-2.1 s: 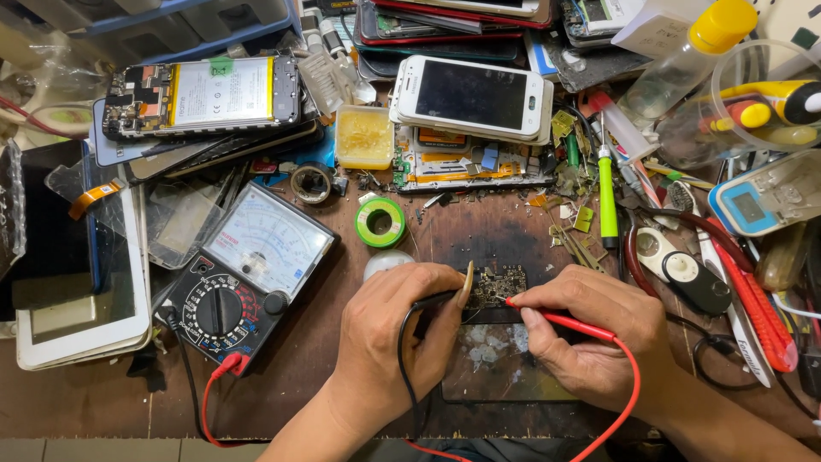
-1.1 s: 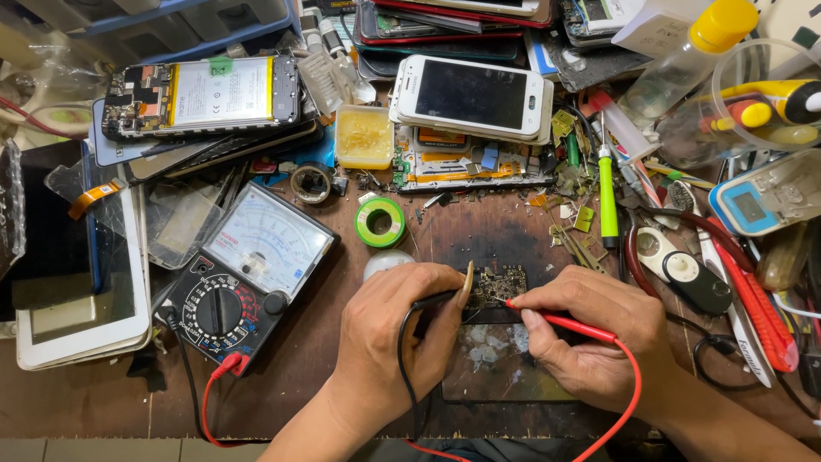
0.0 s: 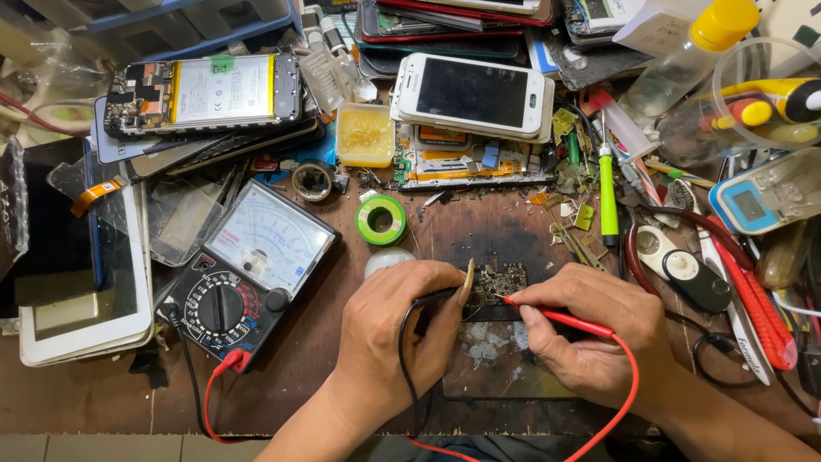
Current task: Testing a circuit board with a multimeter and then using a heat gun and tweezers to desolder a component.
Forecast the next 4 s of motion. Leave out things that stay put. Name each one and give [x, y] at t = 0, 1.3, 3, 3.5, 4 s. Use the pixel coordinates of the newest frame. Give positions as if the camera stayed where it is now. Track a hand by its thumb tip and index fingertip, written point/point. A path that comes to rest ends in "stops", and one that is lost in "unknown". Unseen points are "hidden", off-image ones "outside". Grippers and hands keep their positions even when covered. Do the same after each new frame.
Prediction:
red multimeter probe: [564, 318] [570, 327] outside stops
metal tweezers: [590, 255] [590, 255] [590, 255] [583, 260] [527, 369]
right hand: [525, 305]/[514, 303] [528, 312]/[515, 300] [632, 413]/[630, 386] [602, 295]/[631, 307] [580, 389]/[585, 391]

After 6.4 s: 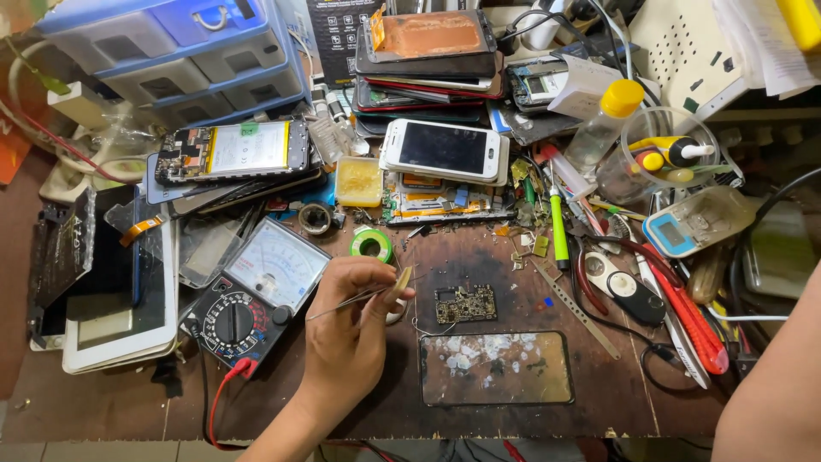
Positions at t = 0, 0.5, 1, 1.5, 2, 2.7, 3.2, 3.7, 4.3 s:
metal tweezers: [357, 300] [380, 273] [382, 260] [380, 258] [386, 261] [393, 266] stops
gray heat gun: hidden [701, 194] [618, 214] [618, 207] [613, 210] [607, 207] [600, 200] stops
left hand: [388, 285]/[388, 281] [404, 271]/[407, 254] [411, 264]/[402, 253] [411, 259]/[402, 250] [416, 261]/[406, 254] [418, 265]/[411, 259] [424, 267]/[417, 260] stops

